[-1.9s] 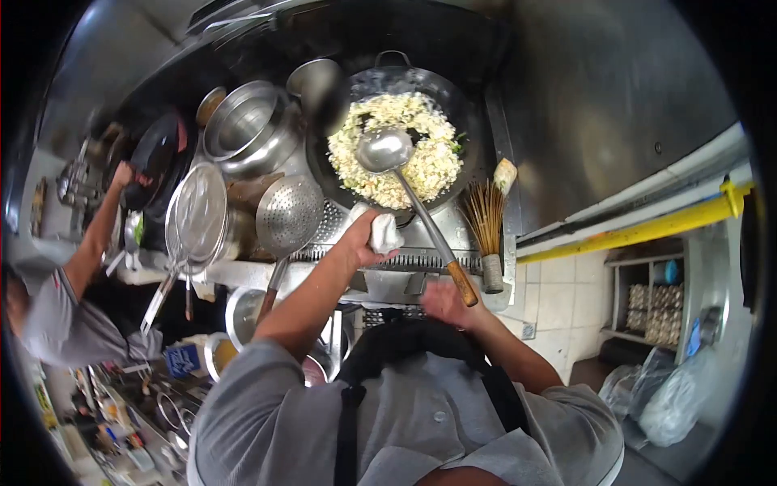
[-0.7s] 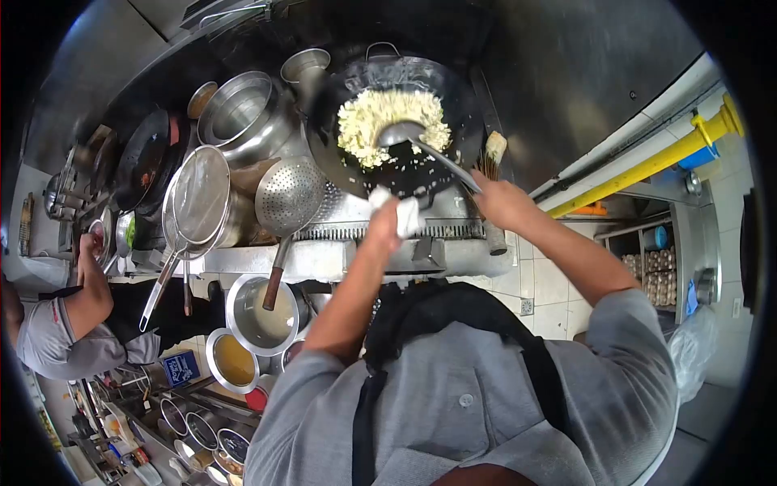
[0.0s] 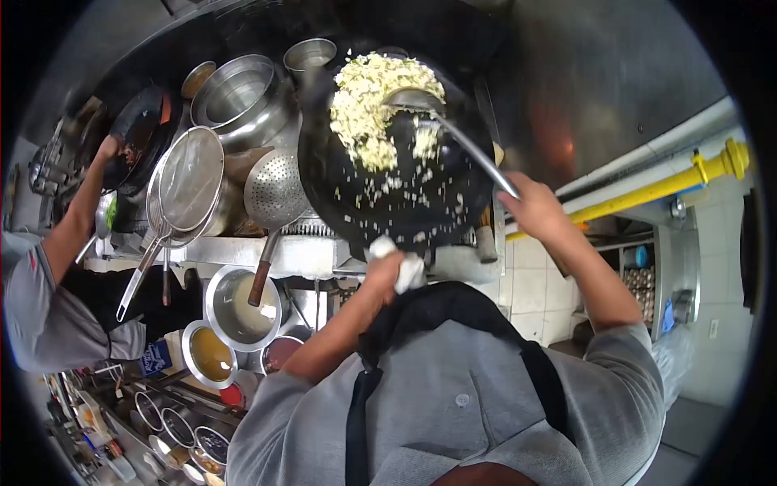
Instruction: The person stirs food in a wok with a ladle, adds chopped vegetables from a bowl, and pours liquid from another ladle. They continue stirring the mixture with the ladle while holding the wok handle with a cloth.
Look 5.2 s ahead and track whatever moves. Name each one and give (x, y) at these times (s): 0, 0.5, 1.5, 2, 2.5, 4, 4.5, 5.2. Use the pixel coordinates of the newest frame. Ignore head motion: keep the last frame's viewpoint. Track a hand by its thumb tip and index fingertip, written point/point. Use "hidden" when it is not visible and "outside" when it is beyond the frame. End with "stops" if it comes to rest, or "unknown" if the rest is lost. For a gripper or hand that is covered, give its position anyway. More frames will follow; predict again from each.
black wok with stir-fry: (396, 164) (395, 119) (394, 117) (385, 126) stops
metal ladle with wooden handle: (474, 152) (427, 140) (457, 158) (440, 135) (416, 154) hidden hidden (458, 164)
white cloth: (403, 267) (415, 194) (413, 195) (391, 327) (398, 418) (381, 462) (360, 441) (372, 432)
left hand: (399, 241)/(406, 241) (407, 178)/(416, 179) (408, 181)/(418, 182) (385, 313)/(390, 313) (392, 419)/(391, 410) (355, 480)/(361, 460) (343, 465)/(336, 459) outside/(348, 447)
right hand: (504, 195)/(503, 176) (435, 150)/(433, 150) (467, 165)/(465, 171) (473, 184)/(459, 154) (432, 247)/(411, 200) (382, 460)/(369, 460) (318, 453)/(311, 444) (336, 424)/(334, 414)

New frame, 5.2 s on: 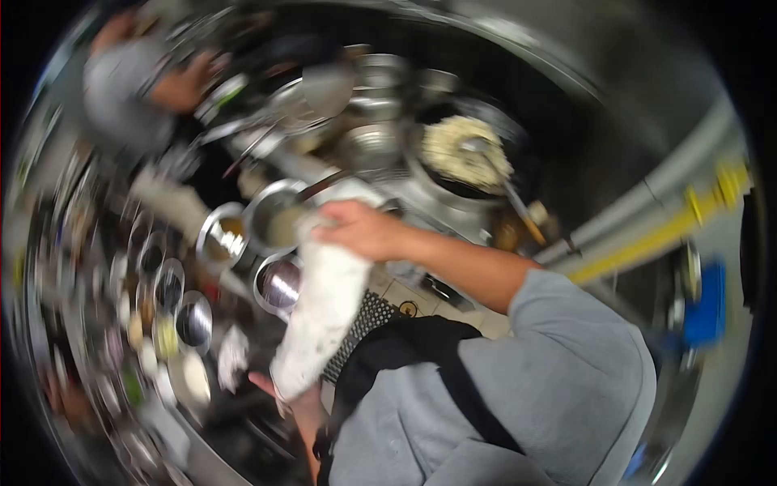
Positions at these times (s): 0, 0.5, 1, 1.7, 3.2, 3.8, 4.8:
black wok with stir-fry: (471, 151) (471, 151) (471, 151) (471, 151) (461, 172) (453, 171) (471, 144)
metal ladle with wooden handle: (507, 188) (507, 188) (507, 188) (507, 188) (505, 173) (496, 172) (518, 108)
white cloth: (323, 304) (450, 248) (499, 236) (426, 195) (442, 240) (426, 236) (448, 183)
left hand: (251, 373)/(285, 331) (369, 247)/(393, 244) (473, 221)/(482, 223) (429, 183)/(442, 199) (449, 216)/(459, 220) (432, 216)/(439, 221) (454, 170)/(459, 174)
right hand: (316, 233)/(318, 234) (510, 208)/(511, 211) (527, 220)/(536, 202) (446, 193)/(446, 186) (519, 196)/(525, 180) (500, 178)/(498, 168) (540, 77)/(539, 86)

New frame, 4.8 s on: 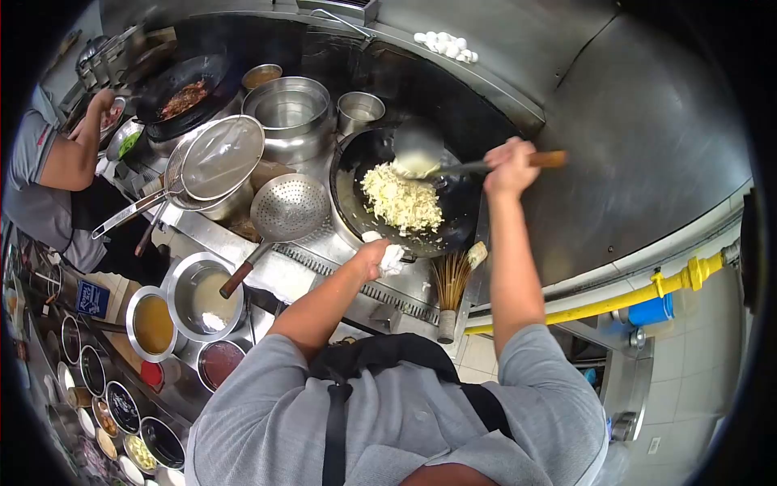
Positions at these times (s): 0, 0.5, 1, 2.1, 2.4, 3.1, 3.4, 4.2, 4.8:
black wok with stir-fry: (407, 192) (406, 192) (405, 193) (406, 190) (405, 191) (405, 191) (403, 193) (400, 193) (393, 221)
metal ladle with wooden handle: (474, 168) (457, 161) (450, 162) (468, 179) (460, 168) (453, 163) (454, 175) (435, 253) (483, 233)
white cloth: (387, 255) (387, 253) (388, 256) (390, 258) (389, 257) (389, 256) (388, 257) (380, 259) (396, 301)
left hand: (393, 238)/(400, 245) (390, 239)/(397, 245) (391, 241)/(397, 247) (391, 240)/(398, 246) (390, 240)/(398, 246) (391, 242)/(397, 245) (390, 246)/(397, 249) (387, 240)/(396, 247) (399, 282)/(408, 289)
right hand: (511, 140)/(510, 152) (477, 107)/(483, 122) (462, 105)/(468, 116) (480, 139)/(485, 151) (480, 130)/(482, 141) (472, 104)/(477, 113) (481, 133)/(483, 145) (411, 362)/(401, 365) (526, 196)/(532, 208)

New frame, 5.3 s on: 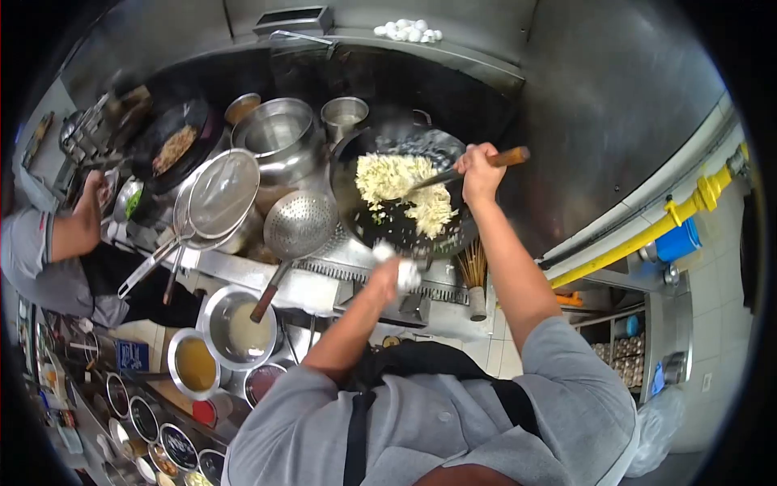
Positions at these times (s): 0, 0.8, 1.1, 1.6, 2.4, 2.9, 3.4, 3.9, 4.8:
black wok with stir-fry: (404, 188) (401, 203) (402, 186) (401, 208) (397, 200) (400, 177) stops
metal ladle with wooden handle: (454, 175) (460, 161) (446, 174) (477, 163) (471, 175) (481, 111) (432, 150) (425, 143) (438, 138)
white cloth: (403, 271) (395, 295) (393, 268) (388, 312) (394, 292) (392, 247) stops
left hand: (401, 258)/(408, 262) (393, 282)/(399, 282) (391, 254)/(398, 256) (392, 280)/(402, 282) (394, 273)/(403, 276) (394, 230)/(402, 234) (392, 228)/(397, 232) stops
right hand: (471, 143)/(476, 156) (486, 124)/(493, 138) (465, 146)/(470, 156) (507, 120)/(516, 132) (497, 133)/(508, 145) (515, 55)/(519, 67) (435, 104)/(440, 112) (426, 98)/(432, 108) (423, 79)/(430, 83)

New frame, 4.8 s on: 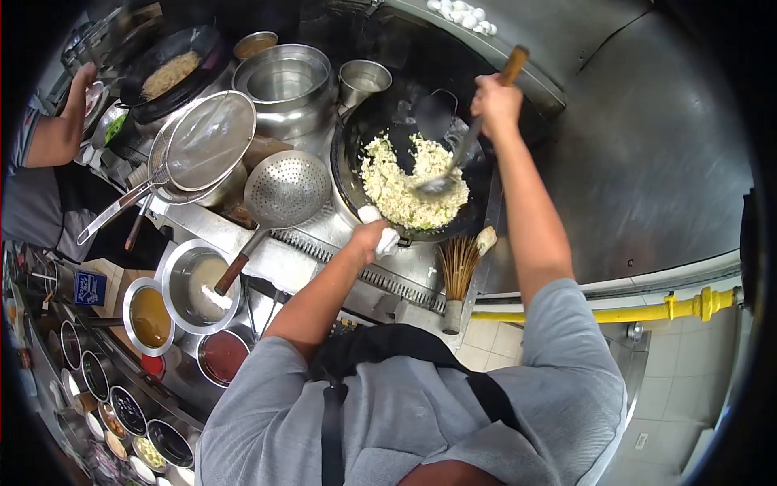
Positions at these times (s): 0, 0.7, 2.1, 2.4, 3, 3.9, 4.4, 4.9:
black wok with stir-fry: (414, 165) (412, 166) (412, 163) (413, 163) (414, 168) (415, 181) (407, 199) (417, 200)
metal ladle with wooden handle: (467, 141) (481, 141) (484, 150) (487, 156) (490, 138) (473, 182) (510, 174) (496, 210)
white cloth: (384, 236) (387, 240) (385, 239) (384, 239) (385, 241) (383, 260) (369, 309) (384, 288)
left hand: (385, 221)/(389, 225) (387, 222)/(391, 227) (387, 223)/(392, 225) (387, 223)/(392, 226) (392, 221)/(399, 230) (386, 243)/(393, 251) (372, 285)/(378, 292) (386, 278)/(393, 281)
right hand: (478, 76)/(485, 84) (503, 94)/(508, 108) (501, 85)/(507, 94) (495, 93)/(504, 103) (515, 81)/(520, 96) (495, 152)/(499, 163) (549, 140)/(548, 158) (535, 167)/(536, 184)

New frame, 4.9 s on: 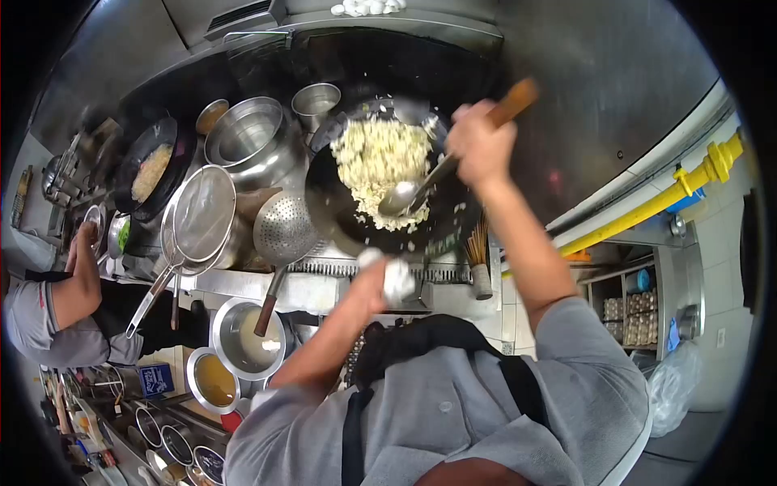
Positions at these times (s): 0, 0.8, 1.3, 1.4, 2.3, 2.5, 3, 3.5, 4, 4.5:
black wok with stir-fry: (393, 188) (385, 175) (384, 174) (382, 189) (383, 171) (385, 194) (381, 162) stops
metal ladle with wooden handle: (447, 165) (438, 161) (428, 146) (448, 148) (427, 158) (454, 91) (411, 113) (403, 120) (398, 114) (412, 118)
white cloth: (396, 278) (392, 256) (389, 258) (393, 263) (388, 251) (395, 292) (378, 235) (385, 234) stops
left hand: (394, 268)/(402, 268) (392, 237)/(397, 239) (386, 236)/(391, 239) (394, 242)/(397, 246) (387, 236)/(390, 241) (382, 252)/(392, 257) (374, 220)/(385, 221) (381, 221)/(391, 221) (383, 223)/(395, 224) (387, 217)/(398, 221)
right hand: (465, 108)/(471, 123) (444, 128)/(451, 137) (438, 92)/(450, 101) (445, 74)/(459, 84) (438, 121)/(443, 132) (487, 30)/(494, 39) (404, 55)/(415, 62) (391, 64)/(401, 68) (397, 69)/(403, 75) (426, 75)/(436, 84)

